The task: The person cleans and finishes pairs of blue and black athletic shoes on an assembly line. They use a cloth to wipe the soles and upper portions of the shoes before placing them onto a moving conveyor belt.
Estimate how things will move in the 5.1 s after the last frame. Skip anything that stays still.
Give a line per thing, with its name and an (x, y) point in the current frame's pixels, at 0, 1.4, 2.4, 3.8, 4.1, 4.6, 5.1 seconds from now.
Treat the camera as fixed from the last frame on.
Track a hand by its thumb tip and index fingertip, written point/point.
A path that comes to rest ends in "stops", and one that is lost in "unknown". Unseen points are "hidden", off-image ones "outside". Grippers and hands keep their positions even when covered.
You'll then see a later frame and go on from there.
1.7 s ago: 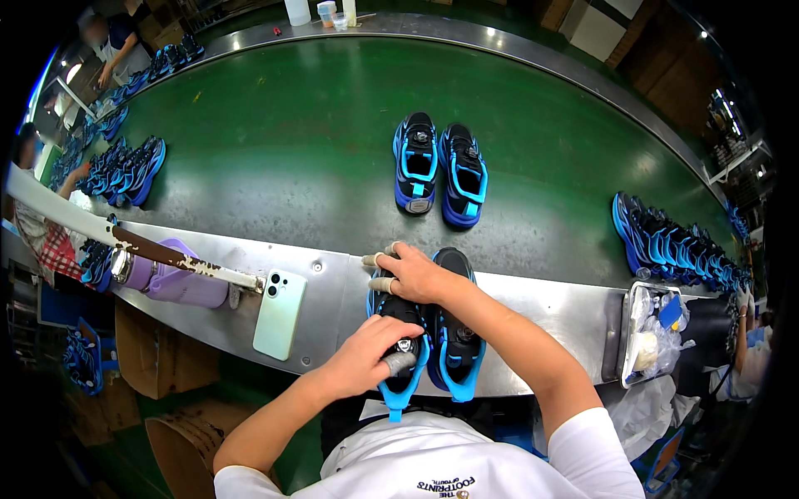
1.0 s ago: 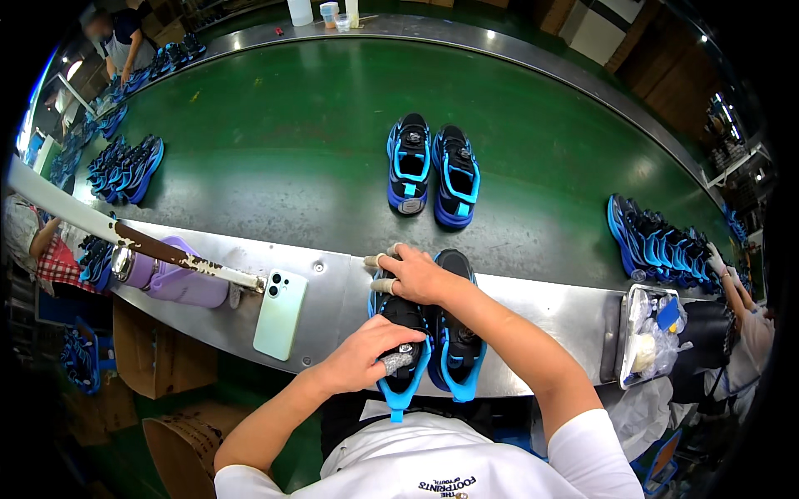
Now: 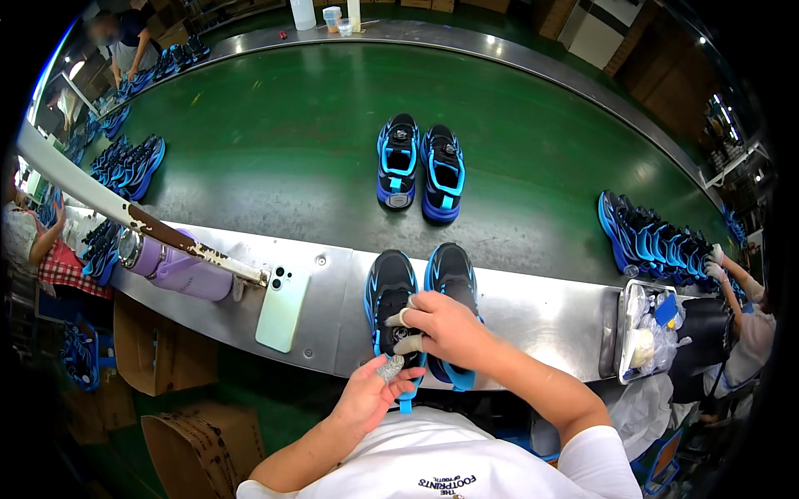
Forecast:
black and blue sneaker: (395, 314) (399, 318) (494, 182) (353, 159) stops
black and blue sneaker: (452, 309) (469, 319) (534, 192) (388, 161) stops
black and blue sneaker: (621, 233) (621, 233) (621, 233) (621, 233) (604, 226) (448, 305) (436, 308)
black and blue sneaker: hidden hidden (636, 229) (636, 229) (627, 232) (516, 318) (497, 324)
left hand: (397, 366)/(408, 357) (435, 393)/(452, 375) (515, 242)/(519, 217) (449, 338)/(471, 312) (462, 341)/(464, 335) (423, 331)/(413, 288) (432, 344)/(448, 334)
right hand: (409, 344)/(396, 327) (462, 343)/(454, 314) (544, 205)/(544, 206) (595, 266)/(602, 247) (594, 259)/(602, 248) (462, 392)/(455, 362) (486, 344)/(478, 316)

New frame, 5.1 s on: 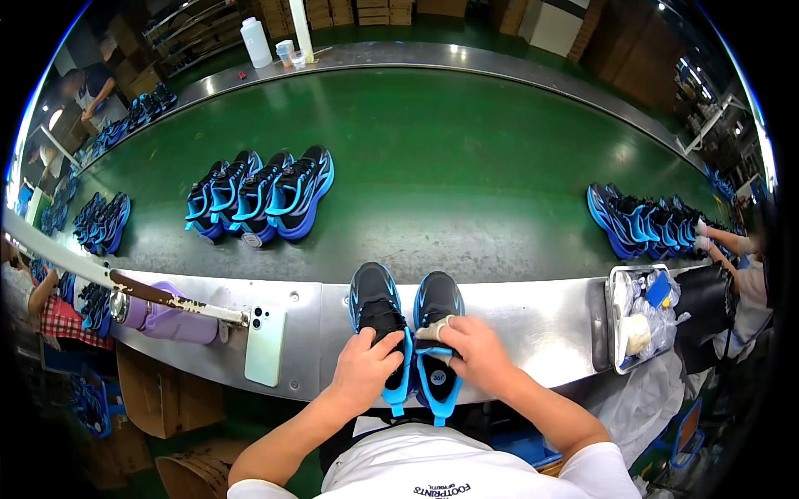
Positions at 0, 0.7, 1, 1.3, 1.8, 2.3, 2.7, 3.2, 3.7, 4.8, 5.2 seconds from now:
black and blue sneaker: (438, 337) (437, 342) (436, 345) (436, 346) (443, 349) (447, 353) (448, 352) (454, 352) (458, 350) (467, 356) (461, 354)
left hand: (386, 363)/(401, 351) (382, 359)/(404, 335) (386, 360)/(406, 336) (391, 367)/(406, 340) (396, 355)/(411, 339) (439, 405)/(444, 396) (463, 393)/(471, 384) (467, 392)/(476, 384) (470, 393)/(479, 388) (459, 406)/(468, 399) (458, 377)/(446, 361)
right hand: (445, 357)/(429, 331) (464, 377)/(444, 360) (447, 386)/(437, 377) (439, 389)/(428, 377) (448, 375)/(446, 359) (459, 374)/(445, 355) (457, 374)/(445, 355) (463, 381)/(454, 362) (468, 379)/(459, 359) (496, 355)/(496, 320) (457, 392)/(455, 334)

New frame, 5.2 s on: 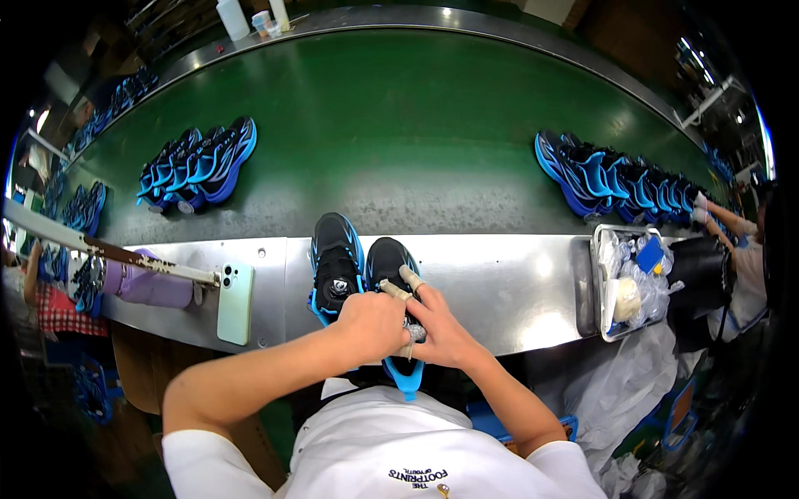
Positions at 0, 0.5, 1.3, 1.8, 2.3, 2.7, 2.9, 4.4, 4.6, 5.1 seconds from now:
black and blue sneaker: (337, 274) (337, 274) (337, 274) (348, 283) (360, 289) (362, 289) (360, 288) (371, 287) stops
left hand: (397, 333)/(388, 315) (404, 343)/(410, 317) (408, 356)/(420, 347) (365, 308)/(362, 282) (358, 300)/(364, 280) (366, 303)/(368, 276) (359, 306)/(367, 279) (383, 312)/(381, 281) (389, 300)/(378, 274) (381, 301)/(369, 280)
right hand: (395, 348)/(390, 287) (404, 349)/(400, 288) (409, 335)/(403, 307) (398, 301)/(388, 272) (336, 238)/(331, 212) (336, 241)/(329, 213) (337, 239)/(328, 213) (351, 239)/(340, 216) unknown

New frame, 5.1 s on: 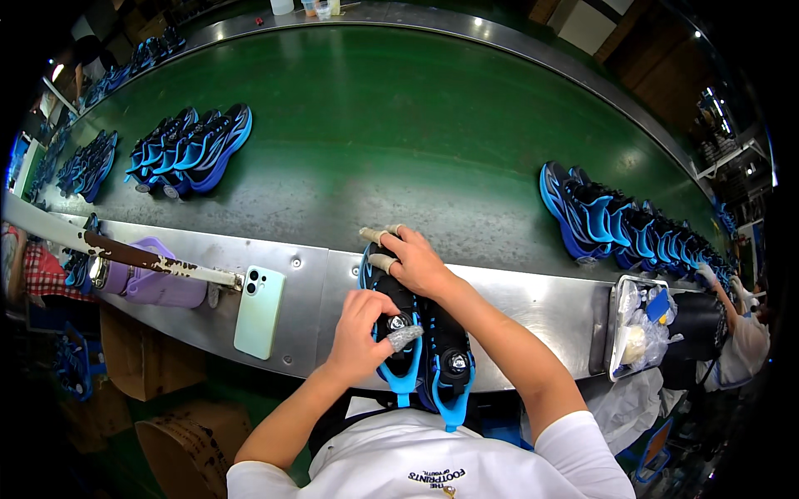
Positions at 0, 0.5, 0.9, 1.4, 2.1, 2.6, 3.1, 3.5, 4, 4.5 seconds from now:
black and blue sneaker: (393, 316) (393, 317) (400, 314) (395, 285) (305, 175) stops
black and blue sneaker: (449, 349) (449, 349) (449, 349) (461, 329) (362, 170) stops
black and blue sneaker: (569, 211) (569, 211) (569, 211) (569, 211) (472, 265) (417, 324) (416, 326) (414, 323) stops
black and blue sneaker: hidden hidden (593, 215) (593, 215) (529, 267) (478, 323) (477, 325) (472, 326) (476, 332) (479, 336)
left hand: (399, 332)/(389, 309) (402, 340)/(411, 325) (381, 365)/(391, 346) (413, 369)/(427, 348) (445, 312)/(428, 260) (399, 340)/(420, 310) (426, 358)/(440, 338) (433, 348)/(444, 315) (383, 343)/(396, 296) (417, 344)/(432, 320)
right hand: (377, 262)/(367, 234) (379, 262)/(368, 234) (425, 264)/(416, 246) (529, 305)/(528, 289) (487, 324)/(496, 305) (481, 342)/(471, 316) (485, 354)/(472, 328) (478, 346)/(466, 319) (485, 359)/(471, 347) (487, 363)/(472, 342)

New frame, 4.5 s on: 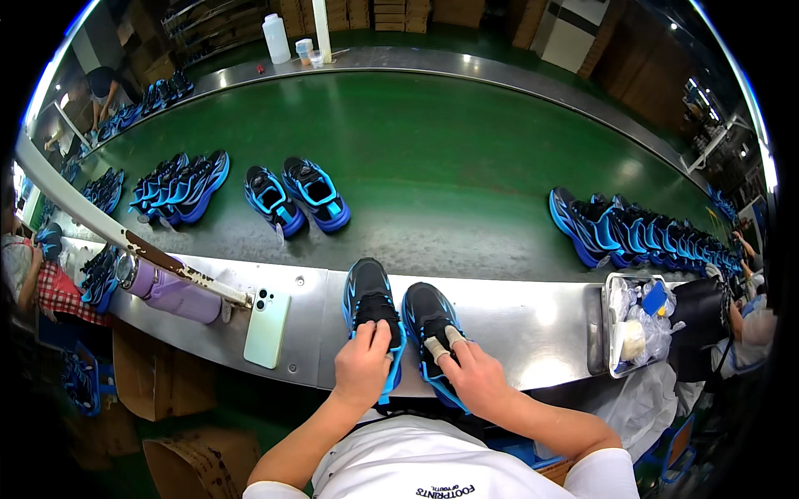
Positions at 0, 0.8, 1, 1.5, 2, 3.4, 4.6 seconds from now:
black and blue sneaker: (373, 322) (380, 317) (384, 317) (383, 319) (386, 314) (396, 315) (396, 315)
left hand: (381, 350)/(391, 325) (373, 356)/(395, 325) (378, 351)/(398, 322) (392, 340)/(404, 330) (391, 343)/(409, 329) (441, 375)/(450, 371) (449, 375)/(457, 365)
right hand: (454, 369)/(434, 346) (445, 371)/(436, 323) (439, 364)/(422, 344) (442, 362)/(427, 350) (436, 360)/(428, 337) (447, 361)/(435, 340) (448, 358)/(442, 343)

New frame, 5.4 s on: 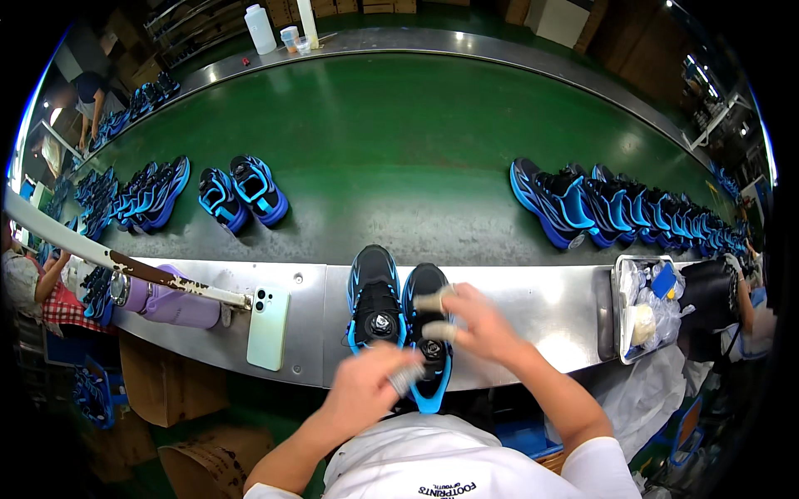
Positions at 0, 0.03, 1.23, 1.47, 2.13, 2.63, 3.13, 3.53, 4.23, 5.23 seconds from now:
black and blue sneaker: (376, 309) (376, 309) (384, 323) (385, 324) (386, 322) (387, 322) (388, 321) (391, 319) (394, 324) (335, 197)
black and blue sneaker: (428, 334) (428, 334) (428, 334) (428, 334) (428, 334) (428, 334) (428, 334) (428, 334) (428, 334) (388, 213)
left hand: (399, 360)/(404, 334) (391, 342)/(392, 314) (393, 344)/(403, 315) (391, 340)/(392, 310) (402, 338)/(397, 305) (394, 333)/(384, 313) (402, 336)/(391, 318) (408, 337)/(388, 320) (397, 344)/(411, 331) (355, 254)/(362, 234)
right hand: (423, 322)/(416, 288) (419, 308)/(411, 273) (366, 277)/(359, 252) (369, 276)/(361, 252) (372, 275)/(362, 251) (373, 276)/(364, 251) (373, 276)/(364, 253) (375, 275)/(365, 252) (382, 275)/(371, 255) (536, 264)/(539, 229)

